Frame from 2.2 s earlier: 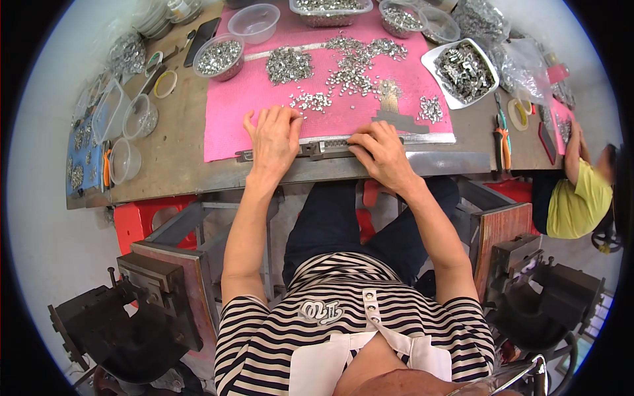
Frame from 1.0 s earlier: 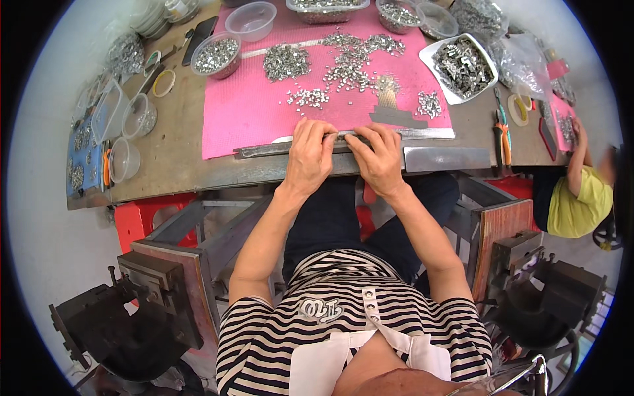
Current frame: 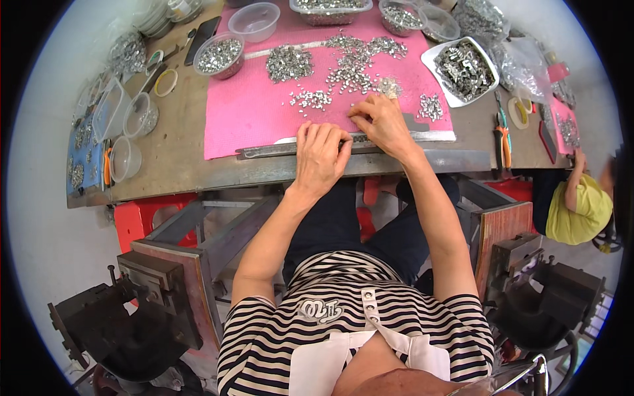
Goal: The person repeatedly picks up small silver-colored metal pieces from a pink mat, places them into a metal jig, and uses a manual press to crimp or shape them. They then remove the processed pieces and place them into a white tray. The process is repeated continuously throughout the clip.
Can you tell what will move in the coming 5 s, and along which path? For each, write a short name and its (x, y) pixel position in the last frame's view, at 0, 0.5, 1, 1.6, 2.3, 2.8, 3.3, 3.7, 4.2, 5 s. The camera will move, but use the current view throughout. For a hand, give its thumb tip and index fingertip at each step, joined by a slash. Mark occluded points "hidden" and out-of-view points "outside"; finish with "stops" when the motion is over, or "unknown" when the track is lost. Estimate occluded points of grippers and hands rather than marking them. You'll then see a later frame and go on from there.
long dark metal jig: (327, 148) (327, 148) (327, 148) (327, 148) (339, 145) (339, 153) (336, 145) stops
left hand: (347, 143)/(345, 137) (304, 114)/(305, 108) (304, 120)/(303, 116) (347, 141)/(348, 137) (323, 151)/(309, 134) (326, 162)/(313, 153) (337, 125)/(330, 95) (350, 140)/(347, 111) (337, 116)/(338, 111) (349, 143)/(348, 136)
right hand: (354, 118)/(355, 114) (362, 121)/(364, 118) (361, 117)/(363, 114) (368, 143)/(368, 137) (381, 153)/(389, 135) (382, 160)/(394, 146) (366, 116)/(368, 95) (365, 133)/(353, 116) (368, 120)/(366, 116) (362, 142)/(364, 136)

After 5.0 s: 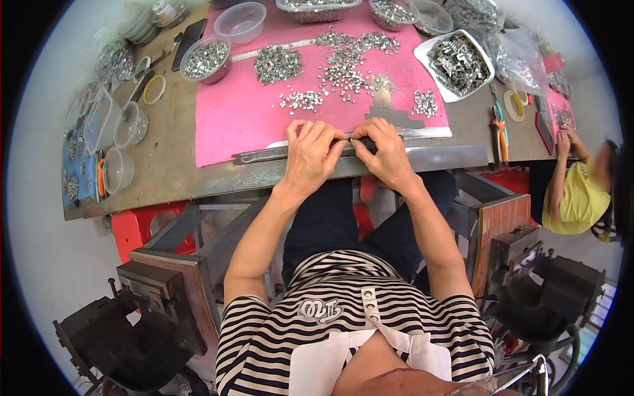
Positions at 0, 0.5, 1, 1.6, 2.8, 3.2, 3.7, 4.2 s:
left hand: (342, 144)/(340, 137) (341, 143)/(341, 136) (340, 136)/(340, 126) (319, 108)/(321, 100) (338, 142)/(335, 138) (331, 133)/(336, 128) (332, 91)/(330, 86) (327, 137)/(324, 132)
right hand: (355, 142)/(357, 136) (362, 114)/(361, 107) (362, 110)/(363, 107) (352, 104)/(356, 100) (355, 100)/(357, 97) (363, 139)/(364, 136) (347, 102)/(351, 99) (345, 133)/(347, 132)

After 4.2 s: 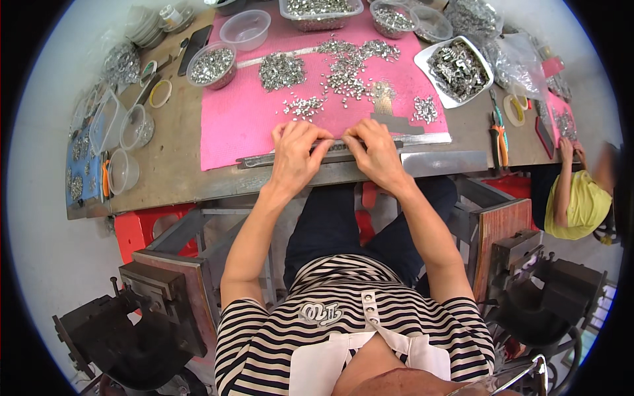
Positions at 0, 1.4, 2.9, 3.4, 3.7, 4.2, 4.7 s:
left hand: (329, 143)/(326, 138) (326, 98)/(323, 95) (327, 152)/(325, 144) (331, 147)/(328, 144) (329, 146)/(325, 144) (331, 146)/(323, 139) (347, 110)/(344, 105)
right hand: (347, 139)/(349, 138) (336, 150)/(339, 146) (366, 147)/(365, 142) (358, 100)/(361, 96) (358, 113)/(361, 110) (359, 119)/(363, 115) (373, 125)/(375, 122)

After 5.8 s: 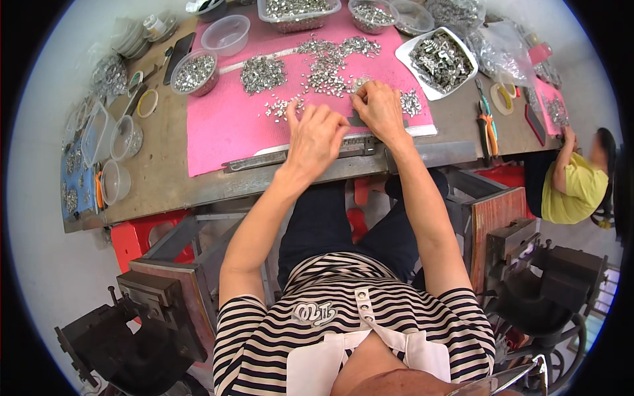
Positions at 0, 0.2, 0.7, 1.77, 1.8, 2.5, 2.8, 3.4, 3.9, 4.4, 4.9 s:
long dark metal jig: (319, 150) (319, 150) (319, 150) (344, 148) (343, 149) (350, 146) (347, 155) (332, 153) stops
left hand: (345, 128)/(342, 125) (350, 142)/(347, 138) (348, 141)/(345, 136) (325, 173)/(321, 153) (345, 167)/(343, 148) (341, 154)/(342, 136) (343, 161)/(345, 147) (324, 113)/(325, 108) (303, 60)/(300, 58) (305, 56)/(301, 54) (304, 54)/(301, 51)
right hand: (352, 98)/(361, 97) (352, 97)/(359, 96) (361, 136)/(363, 135) (381, 135)/(383, 128) (379, 135)/(381, 128) (379, 145)/(379, 136) (377, 167)/(377, 158) (381, 59)/(384, 55) (378, 62)/(380, 59) (370, 60)/(374, 60) (365, 125)/(368, 121)

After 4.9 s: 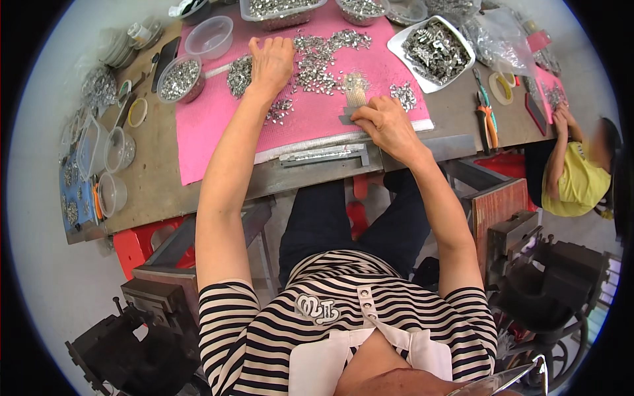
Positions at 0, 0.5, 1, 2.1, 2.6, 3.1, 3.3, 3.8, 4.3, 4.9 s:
left hand: (293, 51)/(289, 48) (319, 116)/(317, 115) (321, 115)/(318, 113) (344, 150)/(343, 146) (325, 130)/(327, 118) (297, 60)/(294, 59) (311, 78)/(310, 77) (317, 117)/(318, 111) (322, 124)/(318, 120) (317, 125)/(315, 122)
right hand: (358, 122)/(361, 118) (360, 137)/(364, 134) (354, 147)/(358, 145) (366, 145)/(366, 142) (337, 80)/(335, 77) (315, 59)/(315, 57) (331, 79)/(334, 78) (343, 114)/(345, 108) (351, 148)/(350, 144) (348, 155)/(346, 150)

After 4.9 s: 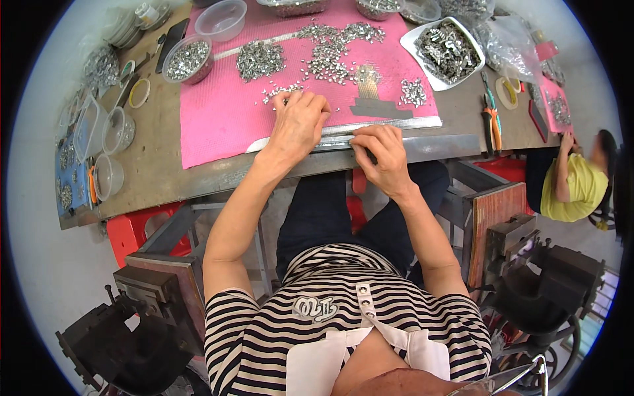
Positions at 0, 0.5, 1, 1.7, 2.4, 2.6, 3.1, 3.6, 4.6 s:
left hand: (327, 114)/(325, 110) (342, 141)/(343, 137) (341, 145)/(344, 139) (335, 112)/(333, 107) (329, 91)/(326, 89) (302, 40)/(303, 37) (361, 90)/(362, 85) (353, 95)/(354, 88) (343, 141)/(343, 135)
right hand: (357, 145)/(356, 140) (362, 143)/(360, 128) (367, 139)/(362, 127) (390, 108)/(388, 97) (371, 108)/(370, 87) (373, 124)/(370, 105) (391, 121)/(389, 113) (375, 111)/(378, 107) (362, 140)/(366, 135)

